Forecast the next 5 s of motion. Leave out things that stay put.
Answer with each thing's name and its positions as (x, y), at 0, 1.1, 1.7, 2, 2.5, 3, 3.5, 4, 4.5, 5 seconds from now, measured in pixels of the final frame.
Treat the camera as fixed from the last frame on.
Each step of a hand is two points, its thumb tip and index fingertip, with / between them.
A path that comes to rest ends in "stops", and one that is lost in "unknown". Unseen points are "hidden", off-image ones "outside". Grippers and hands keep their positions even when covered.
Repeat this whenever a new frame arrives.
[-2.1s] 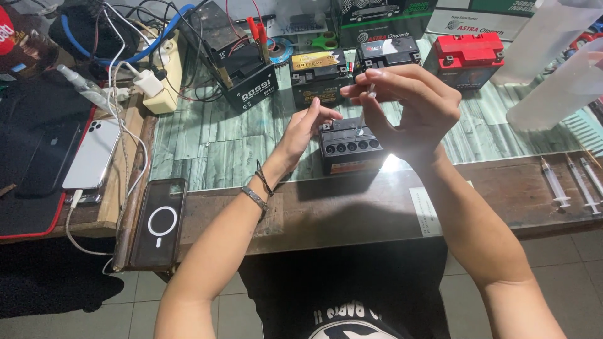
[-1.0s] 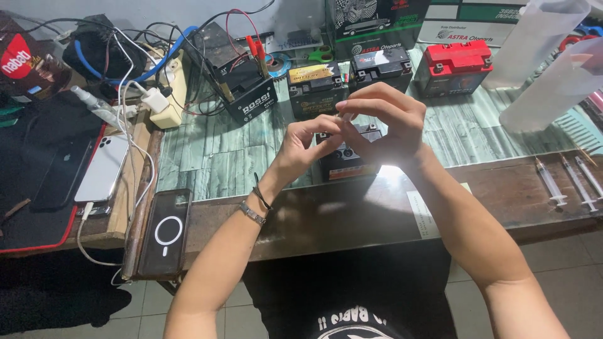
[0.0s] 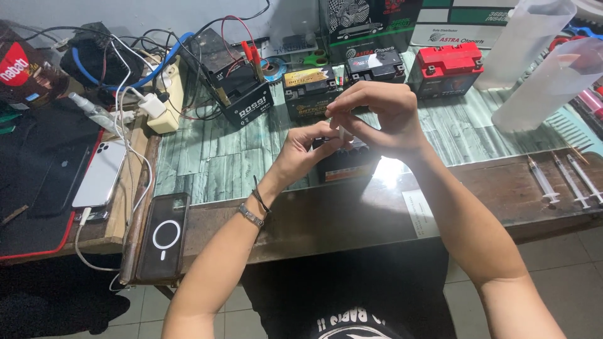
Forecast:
left hand: (344, 141)/(349, 140) (347, 144)/(352, 141) (350, 147)/(353, 140) (350, 144)/(353, 142) (351, 146)/(352, 145) stops
right hand: (336, 115)/(328, 111) (333, 120)/(331, 116) (337, 124)/(333, 119) (337, 122)/(334, 117) (342, 116)/(343, 111) (342, 117)/(348, 110) (343, 120)/(345, 98) (346, 119)/(346, 97) stops

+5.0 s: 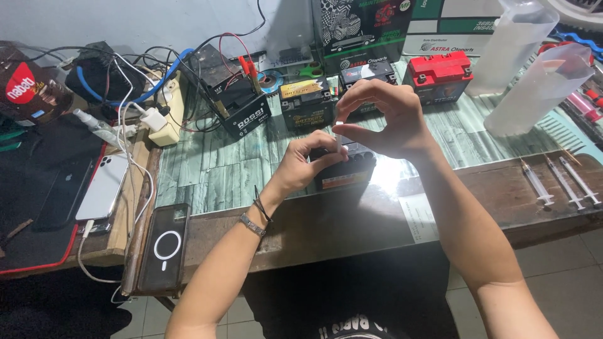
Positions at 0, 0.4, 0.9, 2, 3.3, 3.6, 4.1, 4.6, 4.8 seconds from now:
right hand: (341, 129)/(340, 106) (342, 129)/(339, 107) (341, 127)/(339, 106) (340, 126)/(341, 94) (332, 121)/(349, 79) (331, 119)/(351, 76) (330, 113)/(351, 70) (330, 108)/(353, 65) (330, 106)/(353, 62)

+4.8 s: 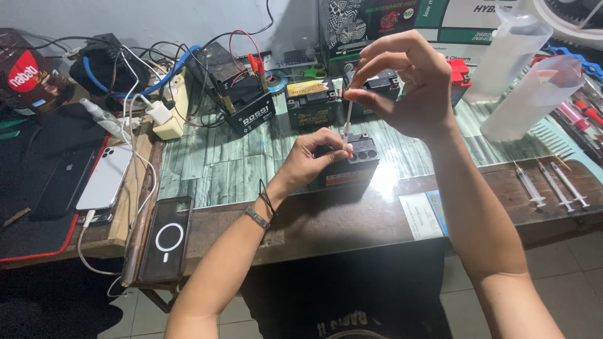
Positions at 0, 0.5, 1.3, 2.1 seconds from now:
right hand: (344, 99)/(369, 57) (344, 96)/(371, 53) (339, 143)/(364, 80) (340, 136)/(358, 80)

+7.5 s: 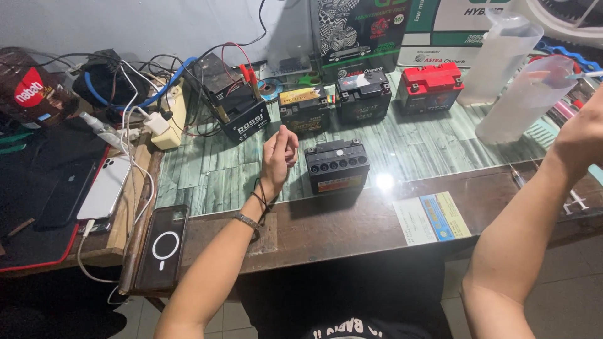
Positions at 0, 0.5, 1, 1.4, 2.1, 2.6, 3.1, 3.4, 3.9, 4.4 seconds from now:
thin clear plastic syringe: hidden hidden (537, 12) (398, 78) (361, 104) (352, 110) (344, 120) (333, 132) (328, 135) (324, 142)
left hand: (283, 127)/(298, 147) (291, 132)/(305, 153) (291, 132)/(305, 152) (293, 133)/(305, 154) (295, 135)/(306, 155) (296, 135)/(306, 156) (296, 135)/(307, 156) (296, 135)/(307, 156) (296, 136)/(306, 156) (319, 154)/(324, 150)

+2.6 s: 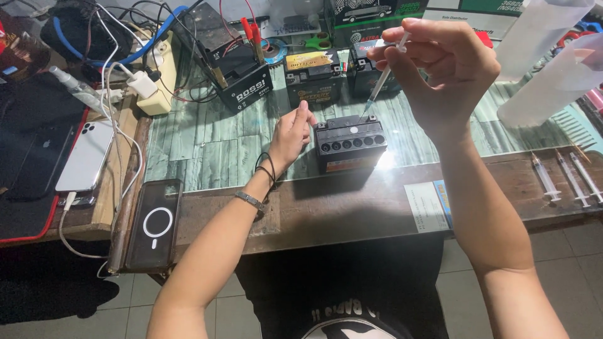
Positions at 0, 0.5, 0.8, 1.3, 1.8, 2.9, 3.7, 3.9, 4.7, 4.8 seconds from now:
thin clear plastic syringe: (384, 75) (373, 86) (357, 101) (351, 104) (346, 113) (352, 126) (351, 118) stops
left hand: (304, 103)/(313, 127) (305, 103)/(314, 127) (304, 103)/(314, 127) (305, 104)/(314, 127) (335, 127)/(339, 122) (351, 140)/(353, 131) (351, 139)/(355, 128) (352, 140)/(354, 129) (340, 128)/(349, 122) (344, 133)/(350, 124)
right hand: (388, 48)/(405, 30) (370, 66)/(384, 45) (347, 85)/(356, 65) (341, 90)/(347, 74) (335, 115)/(342, 99) (351, 118)/(345, 105) (353, 124)/(341, 105) stops

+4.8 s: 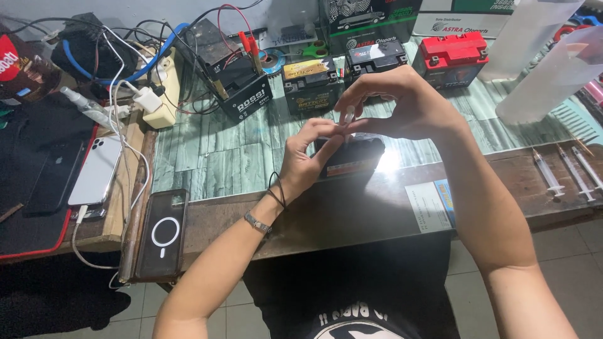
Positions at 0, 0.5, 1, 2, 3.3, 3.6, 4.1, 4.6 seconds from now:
right hand: (346, 129)/(335, 110) (347, 129)/(335, 109) (346, 131)/(335, 110) (347, 130)/(334, 111) (349, 121)/(343, 111) (348, 120)/(345, 110) (350, 119)/(347, 112) (351, 119)/(348, 114)

